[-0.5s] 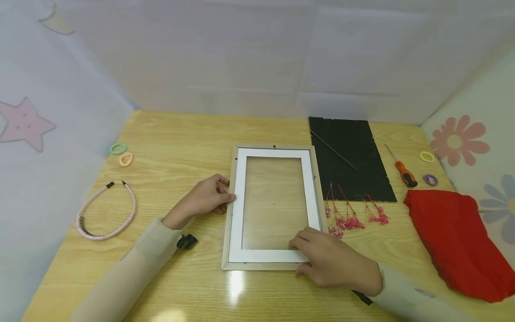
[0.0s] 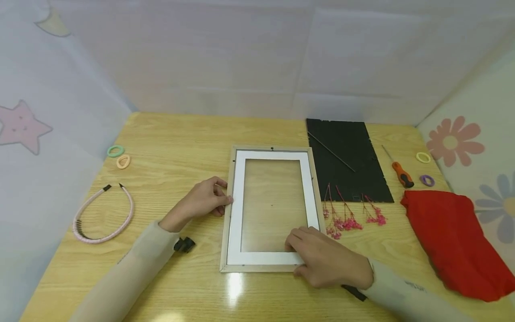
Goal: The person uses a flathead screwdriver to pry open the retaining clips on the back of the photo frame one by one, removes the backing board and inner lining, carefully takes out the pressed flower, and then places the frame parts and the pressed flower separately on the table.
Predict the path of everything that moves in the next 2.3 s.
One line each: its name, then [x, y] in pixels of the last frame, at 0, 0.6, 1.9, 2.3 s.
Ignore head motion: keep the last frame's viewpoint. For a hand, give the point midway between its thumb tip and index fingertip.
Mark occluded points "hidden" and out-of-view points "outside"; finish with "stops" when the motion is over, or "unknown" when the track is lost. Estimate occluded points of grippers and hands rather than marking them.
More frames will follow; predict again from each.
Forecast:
white rectangular mat border: [273, 207] [272, 208] [239, 159] hidden
left hand: [223, 193] [223, 193] [221, 210] unknown
right hand: [285, 263] [284, 262] [255, 216] unknown

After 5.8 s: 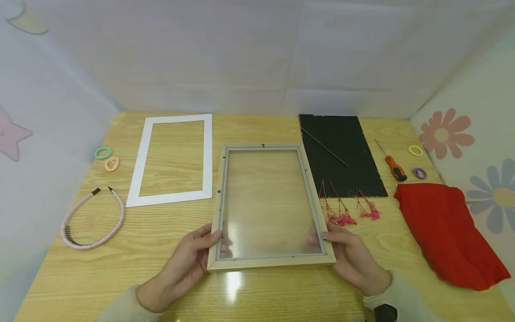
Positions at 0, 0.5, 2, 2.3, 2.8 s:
wooden photo frame: [268, 205] [267, 206] [264, 215] stops
clear plastic sheet: [268, 204] [269, 203] [291, 170] [308, 124] hidden
left hand: [216, 229] [219, 233] [211, 244] [212, 246] unknown
right hand: [311, 226] [311, 215] [328, 181] [343, 134] unknown

